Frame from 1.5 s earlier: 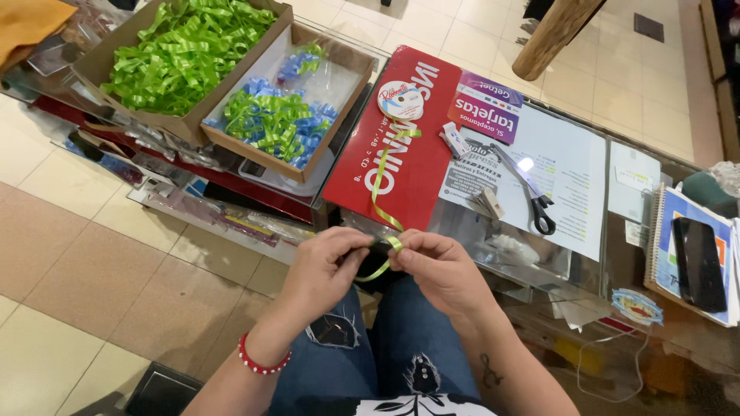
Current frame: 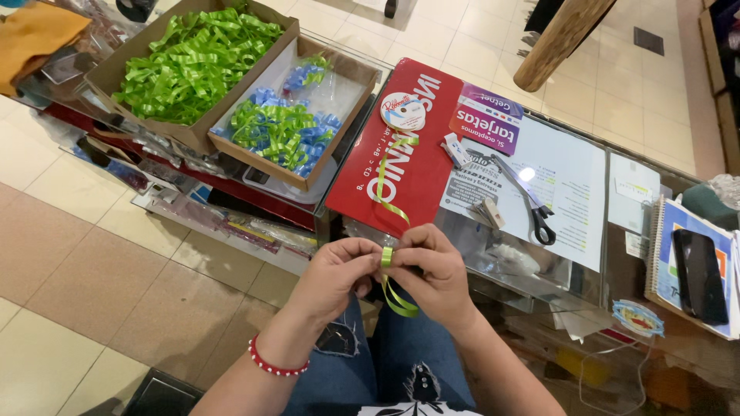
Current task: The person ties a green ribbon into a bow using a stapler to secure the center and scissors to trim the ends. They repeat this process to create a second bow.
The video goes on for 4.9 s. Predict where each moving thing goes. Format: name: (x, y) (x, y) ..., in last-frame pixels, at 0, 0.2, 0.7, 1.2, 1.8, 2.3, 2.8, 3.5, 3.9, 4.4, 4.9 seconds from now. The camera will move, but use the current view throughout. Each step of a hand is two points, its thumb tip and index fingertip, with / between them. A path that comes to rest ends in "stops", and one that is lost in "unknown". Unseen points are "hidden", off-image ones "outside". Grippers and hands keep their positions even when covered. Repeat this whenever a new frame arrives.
green ribbon bow: (386, 258) (385, 258) (377, 259) (382, 261) (379, 254) (387, 261) (371, 246) (373, 261) (377, 261) (377, 265) (382, 248)
left hand: (381, 260)/(385, 257) (378, 256)/(381, 254) (383, 252)/(382, 252) (384, 254)/(385, 255) (379, 250)/(381, 250) (390, 255)/(392, 247) (370, 237)/(373, 232) (378, 253)/(377, 250) (380, 256)/(379, 253) (380, 258)/(381, 253) (381, 244)/(383, 235)
right hand: (383, 266)/(391, 264) (383, 268)/(389, 264) (397, 249)/(393, 250) (390, 251)/(391, 253) (386, 255)/(386, 252) (394, 255)/(393, 260) (373, 274)/(377, 277) (390, 237)/(393, 243) (391, 241)/(391, 245) (402, 220)/(399, 222) (392, 248)/(395, 244)

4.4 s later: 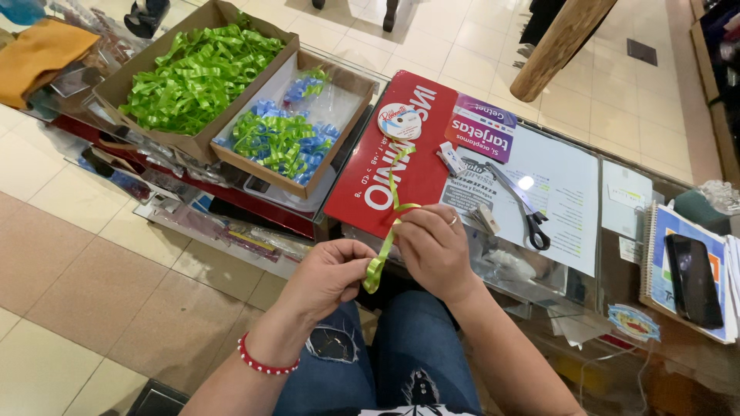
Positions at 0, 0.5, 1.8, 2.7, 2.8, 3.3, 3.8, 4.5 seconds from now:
green ribbon bow: (375, 270) (379, 254) (368, 244) (382, 251) stops
left hand: (377, 264)/(378, 260) (378, 250)/(380, 241) (373, 242)/(368, 235) (384, 247)/(384, 246) (384, 246)/(384, 245) (378, 247)/(377, 243) stops
right hand: (397, 227)/(395, 228) (388, 254)/(391, 250) (387, 252)/(386, 243) (391, 227)/(387, 230) (391, 230)/(387, 231) (381, 242)/(383, 242) (382, 244)/(383, 244) (373, 251)/(376, 252)

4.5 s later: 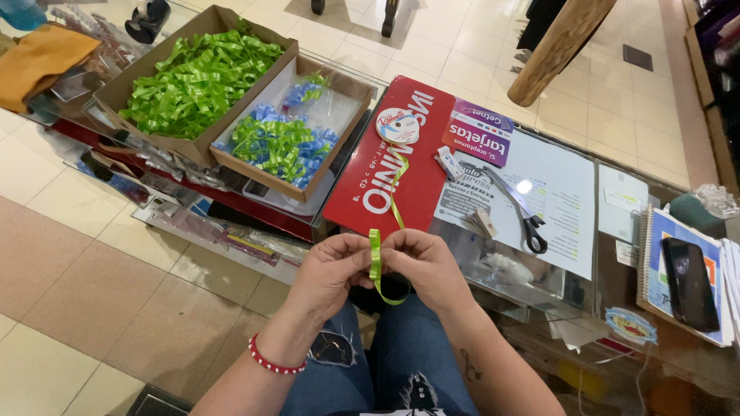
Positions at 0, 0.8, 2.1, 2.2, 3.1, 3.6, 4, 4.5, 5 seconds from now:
green ribbon bow: (375, 254) (372, 257) (379, 255) (379, 254) (384, 251) (401, 246) (405, 244) (392, 243) (390, 246)
small white stapler: (484, 223) (484, 223) (484, 223) (484, 223) (484, 223) (484, 223) (475, 215) (430, 229) (418, 237)
left hand: (377, 252)/(374, 245) (375, 253)/(375, 248) (377, 256)/(375, 253) (376, 257)/(376, 252) (378, 247)/(384, 244) (397, 240)/(401, 234) (397, 239)/(404, 234) (384, 238)/(390, 234) (384, 242)/(390, 239)
right hand: (371, 255)/(374, 255) (377, 257)/(377, 259) (384, 253)/(379, 260) (384, 255)/(381, 259) (446, 229)/(441, 229) (478, 231)/(491, 219) (482, 225)/(482, 205) (431, 241)/(427, 218) (410, 247)/(409, 221)

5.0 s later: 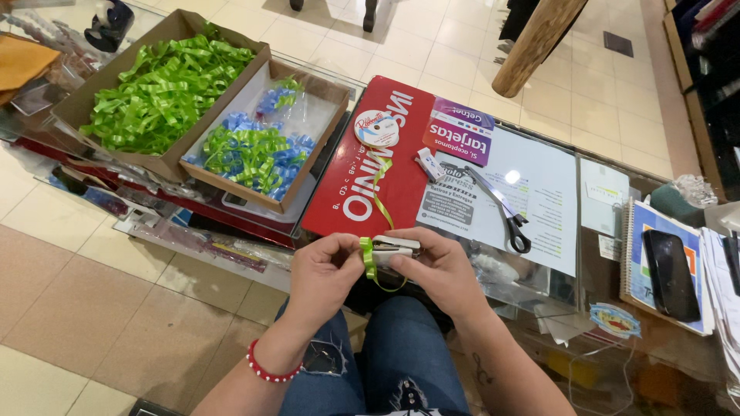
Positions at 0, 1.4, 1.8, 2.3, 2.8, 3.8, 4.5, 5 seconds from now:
green ribbon bow: (368, 258) (373, 264) (375, 258) (372, 256) (357, 248) (334, 232) (292, 222) (270, 222)
small white stapler: (395, 247) (393, 249) (396, 248) (394, 249) (404, 231) (448, 229) stops
black-handled scissors: (508, 213) (508, 213) (508, 213) (508, 213) (508, 213) (508, 213) (514, 204) (364, 266)
left hand: (361, 254)/(367, 251) (367, 258)/(374, 253) (375, 262)/(374, 244) (376, 255)/(383, 250) (366, 250)/(371, 239) (340, 230)/(345, 221) (290, 216)/(301, 211) (270, 218)/(279, 211)
right hand: (387, 259)/(386, 231) (383, 257)/(382, 236) (384, 255)/(382, 236) (384, 255)/(381, 237) (392, 244)/(397, 214) (480, 227)/(489, 216) (512, 224)/(530, 219) (390, 291)/(374, 277)

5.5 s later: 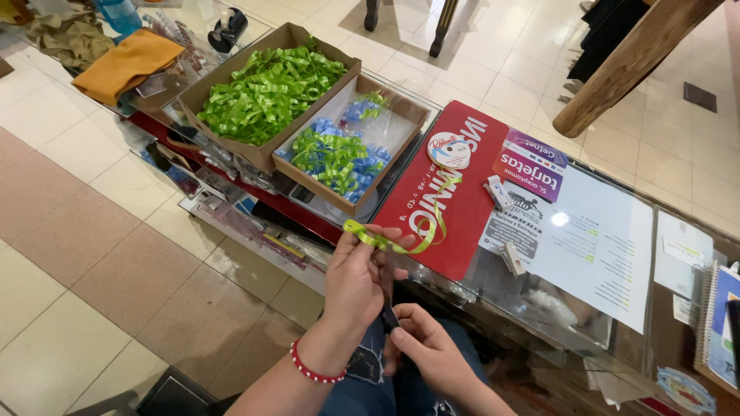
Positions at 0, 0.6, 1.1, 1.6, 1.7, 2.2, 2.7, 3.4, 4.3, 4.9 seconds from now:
green ribbon bow: (369, 237) (322, 221) (334, 234) (336, 233) (335, 231) (297, 164) hidden hidden hidden hidden
green ribbon strand: hidden hidden hidden hidden (425, 208) (425, 208) (425, 208) (425, 208) (412, 211) (386, 234)
black-handled scissors: (388, 303) (376, 304) (366, 299) (368, 291) (376, 287) (551, 257) (604, 269) (604, 271) (602, 260) (608, 277)
left hand: (372, 235)/(382, 231) (320, 217)/(329, 215) (333, 235)/(344, 231) (337, 232)/(347, 230) (337, 231)/(346, 231) (297, 170)/(301, 161) (245, 83)/(248, 89) (419, 173)/(403, 149) (404, 242)/(406, 227) (355, 283)/(361, 267)
right hand: (393, 329)/(386, 320) (394, 327)/(379, 308) (382, 316)/(367, 314) (378, 313)/(369, 316) (384, 309)/(373, 312) (542, 276)/(565, 267) (602, 291)/(621, 285) (607, 292)/(616, 286) (586, 279)/(601, 269) (425, 186)/(431, 157)

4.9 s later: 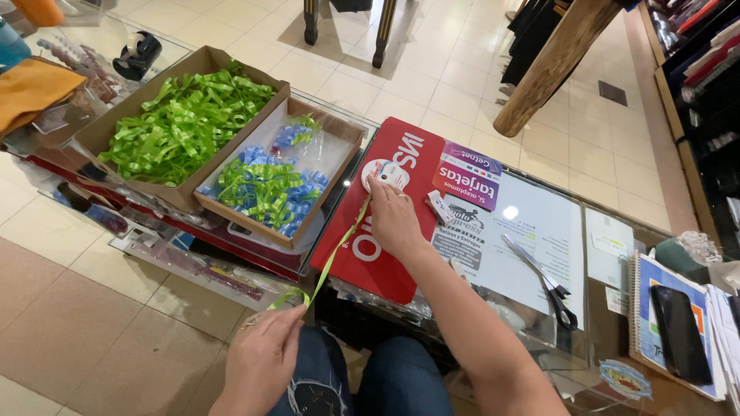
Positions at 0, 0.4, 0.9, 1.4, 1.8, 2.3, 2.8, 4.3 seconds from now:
green ribbon strand: (324, 272) (305, 292) (328, 311) (346, 274) (385, 289) (385, 289) (378, 293) (373, 343)
left hand: (299, 325)/(304, 307) (287, 349)/(291, 336) (317, 399)/(324, 369) (348, 284)/(338, 269) (363, 302)/(352, 286) (375, 311)/(369, 299) (378, 314)/(377, 329) (361, 372)/(358, 338)
right hand: (366, 210)/(369, 179) (378, 202)/(385, 169) (382, 200)/(385, 171) (381, 208)/(379, 175) (378, 209)/(379, 176) (381, 206)/(380, 175) (383, 205)/(385, 174) (365, 337)/(364, 335)

